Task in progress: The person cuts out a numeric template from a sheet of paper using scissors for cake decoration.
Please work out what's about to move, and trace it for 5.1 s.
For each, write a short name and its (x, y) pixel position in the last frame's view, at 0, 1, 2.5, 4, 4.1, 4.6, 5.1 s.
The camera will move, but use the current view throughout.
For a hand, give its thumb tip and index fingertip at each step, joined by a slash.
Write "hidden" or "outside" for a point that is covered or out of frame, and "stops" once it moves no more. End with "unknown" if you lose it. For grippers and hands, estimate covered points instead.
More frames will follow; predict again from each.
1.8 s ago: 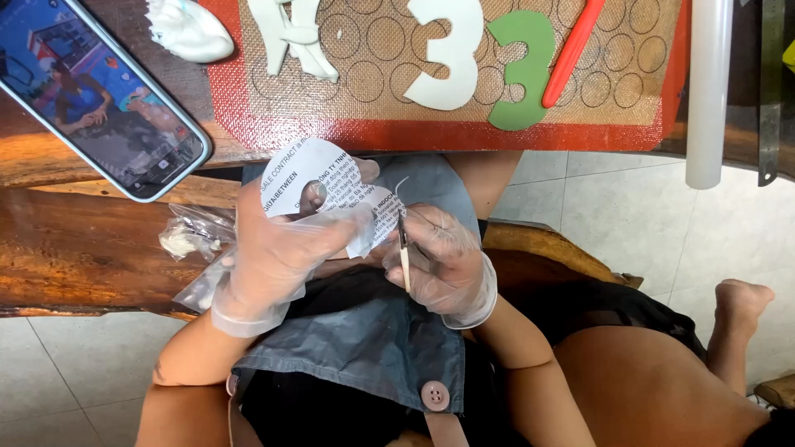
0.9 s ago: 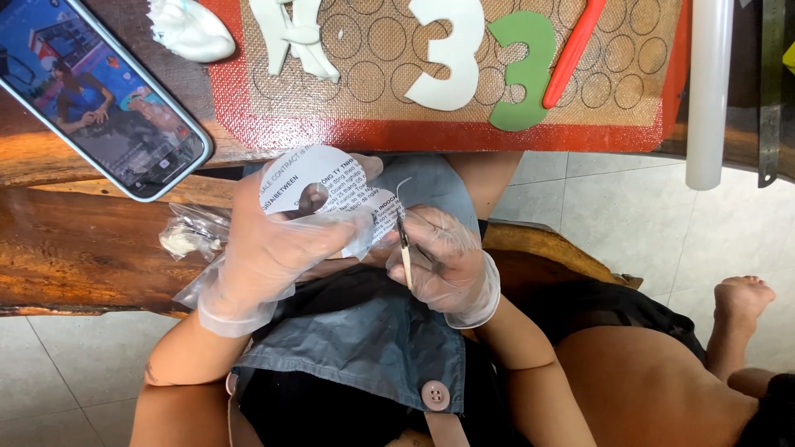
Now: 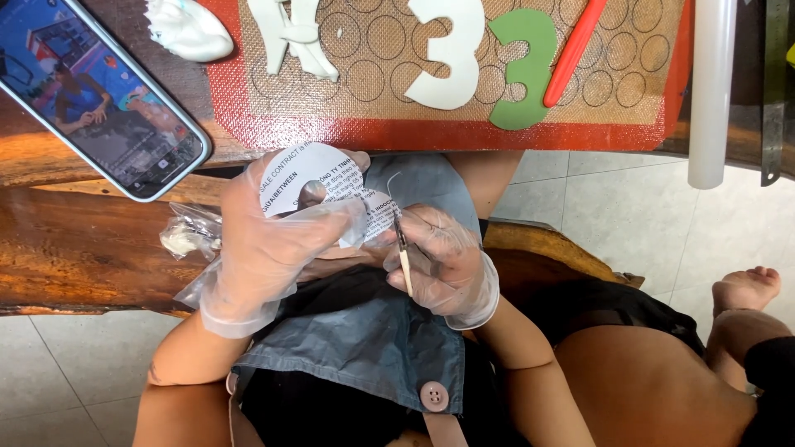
left hand: (354, 215)/(348, 163) (353, 214)/(351, 164) (354, 217)/(354, 165) (351, 224)/(361, 169) (349, 224)/(361, 169) (346, 228)/(361, 171) (342, 231)/(359, 174)
right hand: (390, 279)/(395, 219) (389, 278)/(398, 222) (388, 276)/(392, 221) (385, 281)/(380, 227) stops

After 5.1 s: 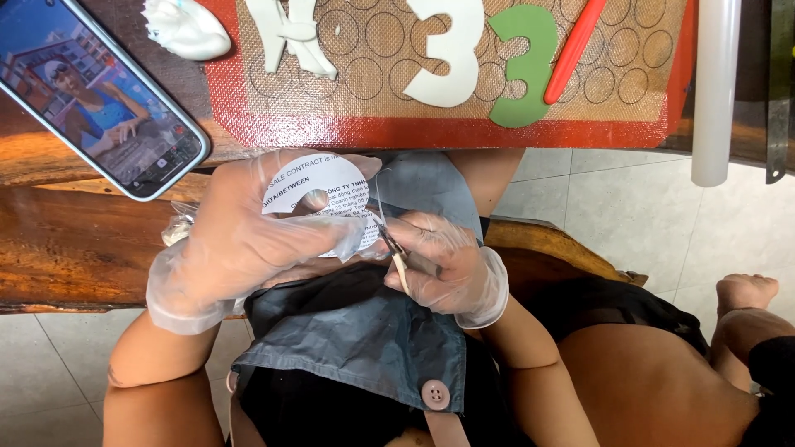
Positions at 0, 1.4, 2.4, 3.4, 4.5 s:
printed paper number 3 template: (334, 204) (338, 207) (340, 210) (347, 216) (348, 217)
left hand: (342, 230)/(359, 172) (327, 219)/(347, 163) (338, 227)/(354, 167) (353, 243)/(366, 177) (352, 247)/(366, 180)

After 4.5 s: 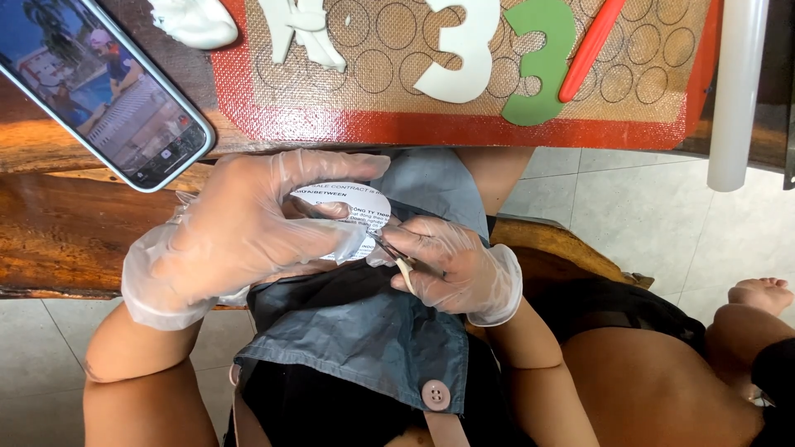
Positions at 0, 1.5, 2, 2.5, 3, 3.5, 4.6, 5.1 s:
printed paper number 3 template: (354, 214) (384, 201) (389, 207) (392, 209) (399, 215) stops
small scissors with cream handle: (397, 257) (414, 257) (418, 267) (413, 275) (414, 278) (412, 280) stops
left hand: (358, 243)/(372, 176) (384, 212)/(382, 157) (392, 217)/(393, 166) (393, 219)/(391, 173) (381, 217)/(388, 188) (371, 219)/(368, 203) (372, 204)/(378, 193) (368, 210)/(369, 198)
right hand: (395, 284)/(388, 233) (406, 286)/(402, 226) (401, 283)/(398, 227) (390, 282)/(388, 247) (395, 277)/(402, 234) (390, 280)/(398, 238) (386, 279)/(388, 248) (385, 276)/(386, 251)

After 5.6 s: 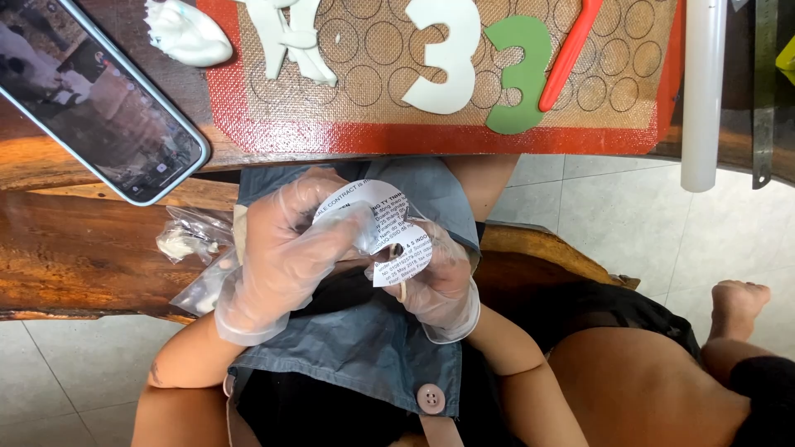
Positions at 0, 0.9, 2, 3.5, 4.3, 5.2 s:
printed paper number 3 template: (385, 225) (383, 229) (378, 234) (374, 241) (370, 246) (366, 250)
small scissors with cream handle: (404, 288) (403, 287) (403, 286) (408, 271) (405, 262) (403, 261)
left hand: (361, 222)/(358, 208) (359, 224)/(357, 215) (355, 229)/(348, 225) (359, 235)/(352, 225) (356, 241)/(350, 236) (352, 244)/(349, 232)
right hand: (373, 281)/(380, 254) (379, 283)/(381, 251) (377, 285)/(397, 224) (386, 281)/(401, 231) (388, 288)/(404, 236) (384, 288)/(397, 234)

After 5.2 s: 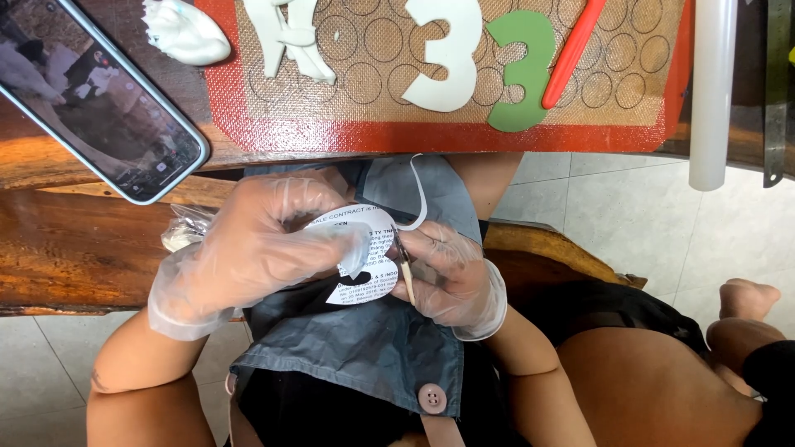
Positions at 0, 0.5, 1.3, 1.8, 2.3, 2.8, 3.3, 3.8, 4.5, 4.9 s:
printed paper number 3 template: (365, 250) (361, 252) (356, 256) (352, 260) (347, 262) (346, 265) (345, 268) (350, 255) stops
left hand: (352, 243)/(349, 232) (352, 246)/(353, 233) (346, 253)/(355, 234) (348, 256)/(353, 240) (341, 260)/(345, 241) (337, 266)/(338, 238) (336, 270)/(337, 239) (346, 239)/(358, 229) stops
right hand: (385, 288)/(397, 234) (393, 294)/(399, 237) (389, 295)/(386, 237) stops

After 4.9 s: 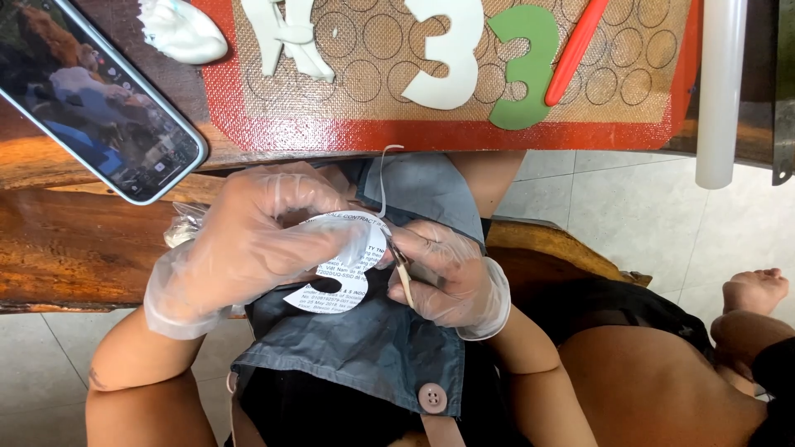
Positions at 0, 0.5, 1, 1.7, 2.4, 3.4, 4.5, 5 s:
printed paper number 3 template: (344, 258) (338, 259) (340, 253) (348, 243) (351, 237) (347, 241) (342, 247) (341, 251)
left hand: (348, 236)/(348, 227) (343, 243)/(342, 227) (347, 240)/(358, 222) (349, 223)/(352, 211) (347, 236)/(348, 217) (344, 233)/(347, 220) (342, 241)/(342, 230) (340, 248)/(344, 231)

